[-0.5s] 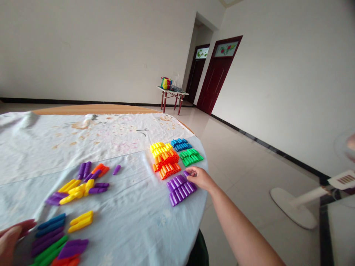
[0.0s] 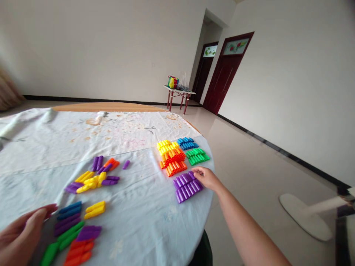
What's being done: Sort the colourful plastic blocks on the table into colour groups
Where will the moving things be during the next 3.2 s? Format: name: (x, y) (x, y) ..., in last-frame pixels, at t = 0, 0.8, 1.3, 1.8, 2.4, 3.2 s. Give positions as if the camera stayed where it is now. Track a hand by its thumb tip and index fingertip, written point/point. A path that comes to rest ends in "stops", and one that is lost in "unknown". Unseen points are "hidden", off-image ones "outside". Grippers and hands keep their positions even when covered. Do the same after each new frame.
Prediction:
yellow three-tube block: (100, 179) (100, 179) (100, 179) (117, 199) (128, 216) (129, 216)
purple three-tube block: (111, 180) (111, 180) (111, 180) (134, 195) (142, 213) hidden
long purple block: (98, 163) (98, 163) (96, 164) (112, 183) (125, 196) (123, 194)
small orange block: (112, 164) (112, 164) hidden hidden (136, 180) (136, 181)
short purple block: (105, 169) (105, 169) hidden hidden (137, 192) hidden
flat purple block: (73, 188) (73, 188) (73, 188) (73, 188) (77, 187) (86, 183)
right hand: (196, 174)/(192, 171) (121, 182)/(114, 180) (81, 177)/(91, 165) (107, 198)/(102, 188) (128, 197)/(125, 191) (125, 222)/(126, 210)

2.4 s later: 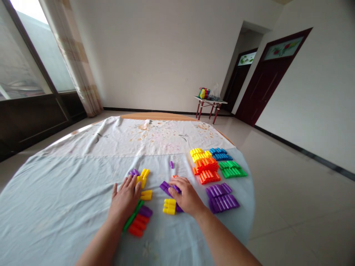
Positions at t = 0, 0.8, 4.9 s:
yellow three-tube block: (170, 206) (170, 206) (193, 149)
left hand: (141, 184)/(139, 177) (122, 180)/(126, 179) (124, 179)/(127, 181)
right hand: (170, 189)/(168, 185) (167, 210)/(168, 201) (187, 149)/(180, 146)

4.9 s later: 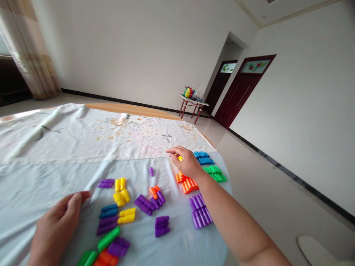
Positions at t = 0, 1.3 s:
yellow two-tube block: (127, 216) (160, 192)
right hand: (173, 157)/(166, 154) (158, 200)/(157, 186)

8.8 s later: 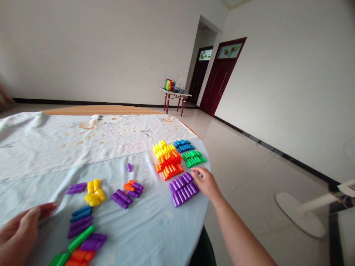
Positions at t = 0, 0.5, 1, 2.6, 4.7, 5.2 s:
long purple block: (121, 199) (121, 199) (121, 199) (112, 200) (105, 218) (105, 218)
right hand: (193, 173)/(191, 171) (139, 200)/(134, 201) (139, 193)/(135, 185) (115, 208)/(112, 197) (173, 193)/(168, 180) (185, 199)/(177, 188)

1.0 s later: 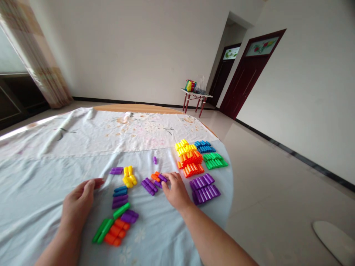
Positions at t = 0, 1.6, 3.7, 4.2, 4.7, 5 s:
long purple block: (149, 186) (143, 185) (138, 199) stops
left hand: (94, 183)/(100, 183) (103, 183)/(107, 183) unknown
right hand: (164, 183)/(161, 176) (146, 192)/(143, 182) (196, 189)/(192, 177) (207, 197)/(199, 186) (200, 189)/(194, 181) (166, 185)/(163, 175)

